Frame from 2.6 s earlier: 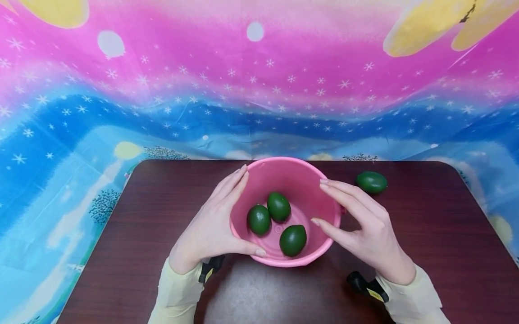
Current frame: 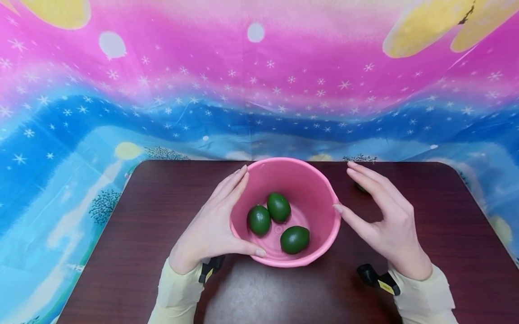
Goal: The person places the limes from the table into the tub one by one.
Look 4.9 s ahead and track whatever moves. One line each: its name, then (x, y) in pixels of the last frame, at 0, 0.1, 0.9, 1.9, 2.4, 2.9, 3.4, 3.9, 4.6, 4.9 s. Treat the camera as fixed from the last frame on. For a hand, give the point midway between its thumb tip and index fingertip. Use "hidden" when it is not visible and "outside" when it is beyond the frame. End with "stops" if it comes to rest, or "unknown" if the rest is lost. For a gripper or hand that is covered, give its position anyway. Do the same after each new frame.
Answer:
right hand: (347, 189) (347, 188) (350, 184) (357, 180) (362, 178) (371, 173) (376, 171) (383, 167) stops

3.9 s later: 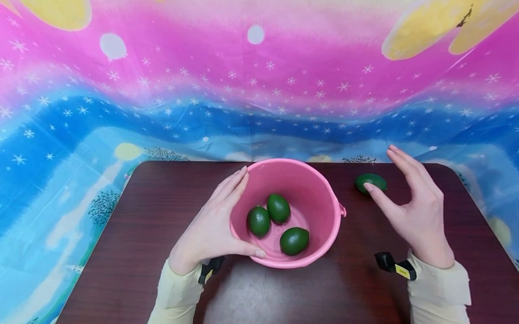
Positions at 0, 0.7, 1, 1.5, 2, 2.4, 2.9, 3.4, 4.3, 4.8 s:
right hand: (382, 168) (385, 166) (386, 166) (384, 167) (381, 168) (379, 168) (378, 169) (377, 170) (373, 173) (372, 175)

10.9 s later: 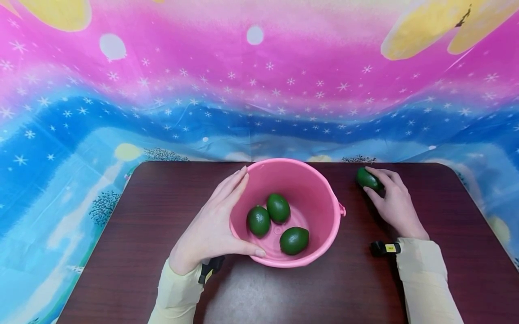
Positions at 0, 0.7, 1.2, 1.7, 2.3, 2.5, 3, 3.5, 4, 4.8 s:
green lime: (370, 179) (370, 177) (370, 176) (370, 175) (370, 173) (370, 172) stops
right hand: (370, 178) (370, 176) (370, 175) (370, 175) (371, 173) (370, 173) (373, 170) (376, 169) stops

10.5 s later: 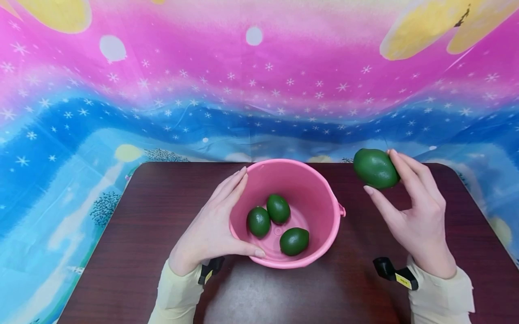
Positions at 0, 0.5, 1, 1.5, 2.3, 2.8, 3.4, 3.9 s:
green lime: (376, 168) (379, 170) (379, 172) (376, 174) (372, 176) (369, 178) (366, 182) (361, 185)
right hand: (383, 170) (385, 172) (387, 176) (383, 179) (378, 181) (377, 182) (372, 188) (367, 191)

